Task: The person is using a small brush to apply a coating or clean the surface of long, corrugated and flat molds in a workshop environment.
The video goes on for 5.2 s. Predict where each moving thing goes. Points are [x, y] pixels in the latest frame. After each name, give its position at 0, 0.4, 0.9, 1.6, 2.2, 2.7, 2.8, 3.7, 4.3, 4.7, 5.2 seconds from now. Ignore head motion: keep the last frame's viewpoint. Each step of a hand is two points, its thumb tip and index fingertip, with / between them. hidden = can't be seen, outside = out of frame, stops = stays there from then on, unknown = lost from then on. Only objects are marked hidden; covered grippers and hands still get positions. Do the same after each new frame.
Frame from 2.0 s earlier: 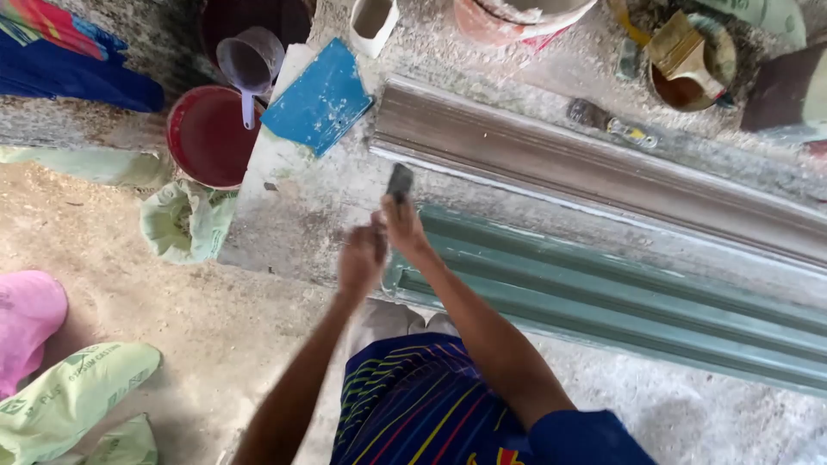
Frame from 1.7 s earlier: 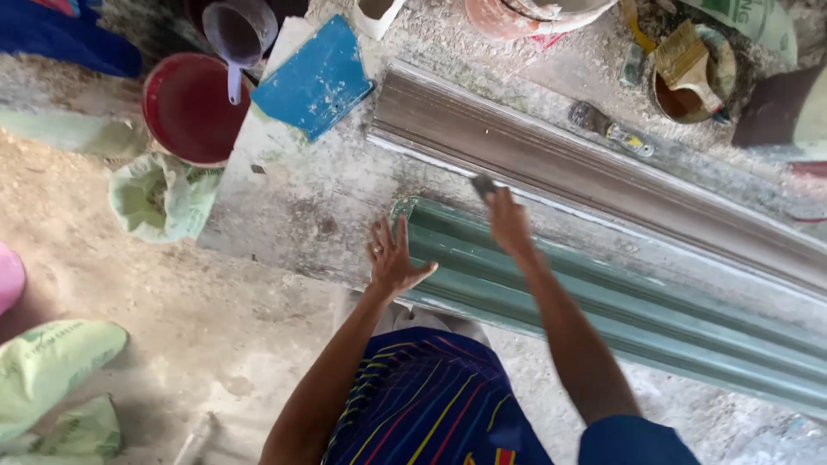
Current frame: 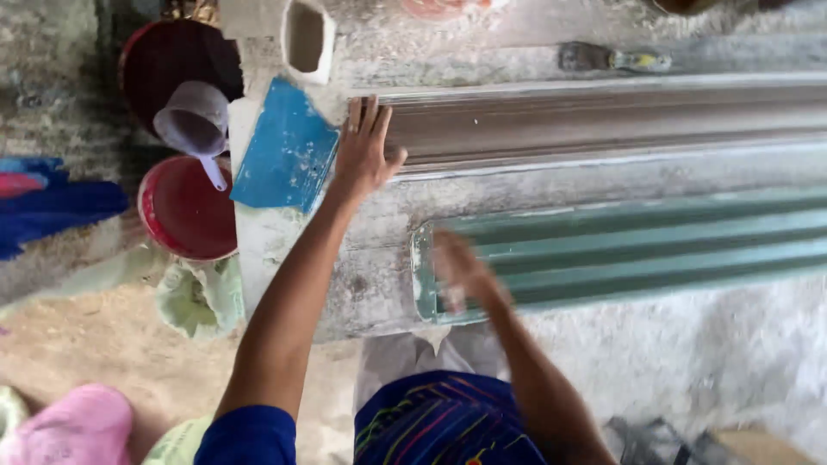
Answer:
small scraper with red handle: [448, 271] [432, 208] [569, 193] [689, 183] [725, 170] outside outside outside outside outside outside
left hand: [399, 144]/[390, 103] [389, 178]/[382, 122] [404, 172]/[386, 118] [624, 86]/[647, 47] [661, 81]/[676, 40] outside outside outside outside outside outside
right hand: [434, 215]/[428, 222] [450, 190]/[463, 189] [614, 171]/[605, 169] [707, 162]/[708, 157] [757, 149]/[748, 152] outside outside outside outside outside outside

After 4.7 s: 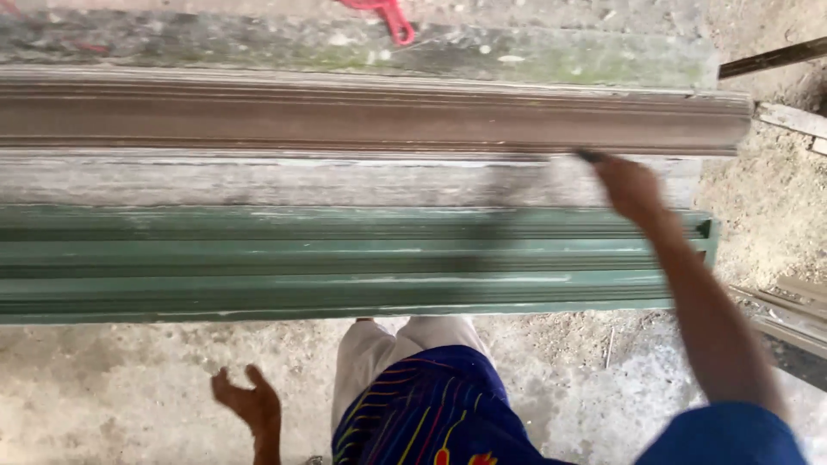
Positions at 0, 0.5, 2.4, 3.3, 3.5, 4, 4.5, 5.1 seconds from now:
small scraper with red handle: [618, 177] [461, 160] outside outside outside outside outside outside
left hand: [248, 369]/[220, 370] [295, 377]/[268, 375] outside outside outside outside outside outside
right hand: [605, 176]/[598, 174] [443, 160]/[437, 150] outside outside outside outside outside outside

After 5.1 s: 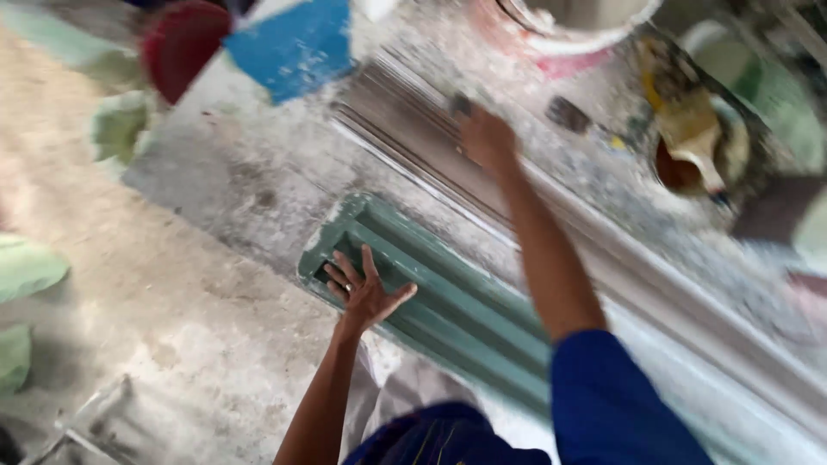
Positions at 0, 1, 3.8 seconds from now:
small scraper with red handle: [481, 127] [448, 123] outside
left hand: [420, 282]/[364, 242] [380, 276]/[350, 240] outside
right hand: [470, 121]/[476, 119] [488, 116]/[479, 127] outside

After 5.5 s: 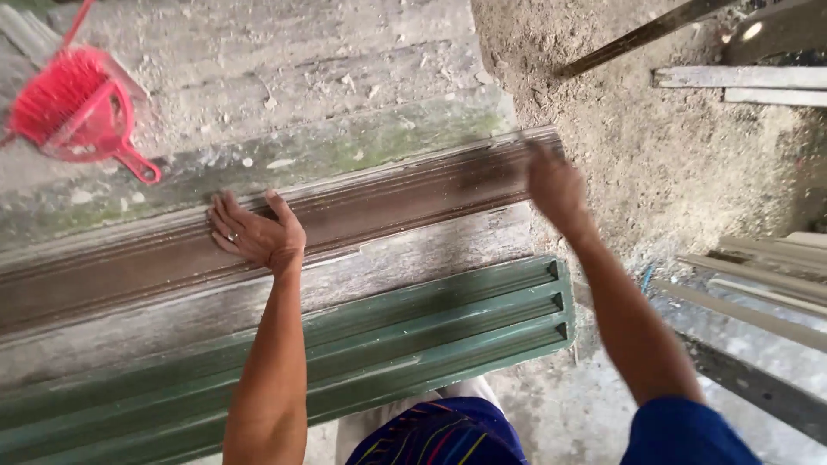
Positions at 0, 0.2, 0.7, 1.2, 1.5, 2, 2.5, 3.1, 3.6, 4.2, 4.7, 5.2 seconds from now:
small scraper with red handle: [548, 171] [539, 161] [567, 156] [606, 121] [562, 119] [536, 103] [532, 107] [422, 119] [411, 127] [320, 149] [102, 203] outside
left hand: [271, 191]/[229, 192] [269, 189]/[228, 189] [274, 191]/[231, 189] [276, 190]/[235, 188] [275, 189]/[234, 187] [275, 185]/[229, 184] [274, 191]/[227, 188] [265, 202]/[222, 197] [107, 259]/[64, 274] [111, 257]/[72, 267] [78, 276]/[49, 282] outside
right hand: [529, 159]/[532, 153] [515, 155]/[515, 153] [553, 144]/[552, 148] [558, 134]/[558, 126] [528, 138]/[518, 130] [501, 135]/[483, 131] [504, 141]/[480, 146] [393, 164]/[390, 159] [381, 170]/[369, 160] [295, 185]/[285, 177] [79, 250]/[94, 229] outside

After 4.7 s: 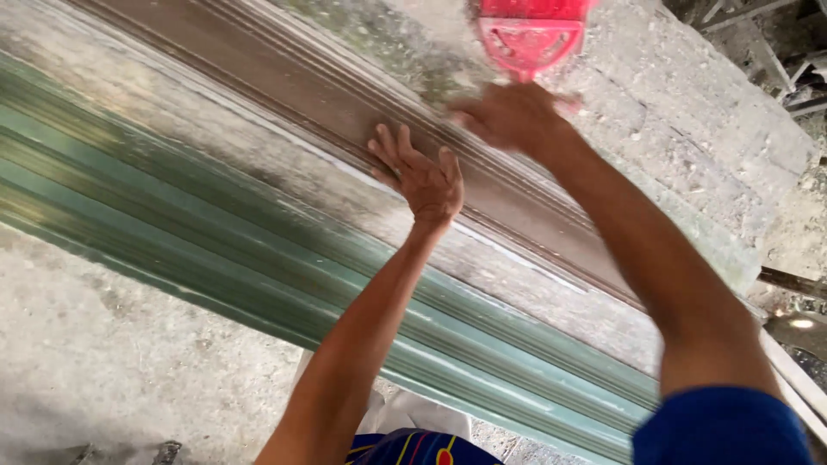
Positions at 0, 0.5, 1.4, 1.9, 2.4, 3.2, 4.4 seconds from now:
small scraper with red handle: [509, 107] [379, 26] outside outside outside outside outside
left hand: [433, 142]/[394, 122] [239, 30]/[170, 8] [212, 44]/[168, 11] outside outside outside outside
right hand: [459, 125]/[451, 110] [332, 30]/[335, 41] outside outside outside outside outside

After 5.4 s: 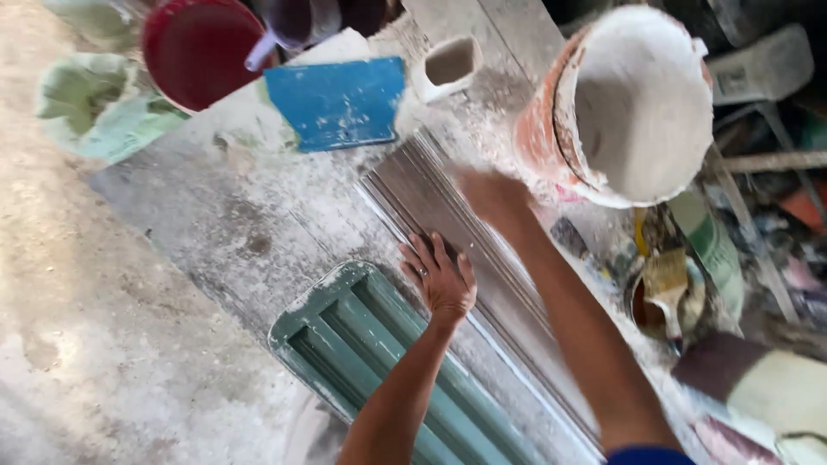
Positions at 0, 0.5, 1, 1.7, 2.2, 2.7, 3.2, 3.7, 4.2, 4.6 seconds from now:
small scraper with red handle: [494, 191] [491, 194] [496, 438] outside [537, 456] [434, 401] [435, 420] [332, 343] [329, 327] [334, 306]
left hand: [464, 255]/[432, 234] [461, 253]/[432, 232] [414, 244]/[410, 238] [208, 455]/[203, 453] [275, 423]/[257, 399] [324, 392]/[303, 339] [318, 402]/[306, 343] [309, 409]/[307, 348] [286, 410]/[306, 359] [257, 411]/[301, 364]
right hand: [456, 185]/[459, 178] [458, 192]/[458, 182] [491, 417]/[487, 411] outside/[525, 445] [497, 431]/[499, 409] [404, 378]/[402, 357] [407, 407]/[404, 376] [310, 336]/[326, 312] [305, 302]/[326, 293] [322, 279]/[338, 279]

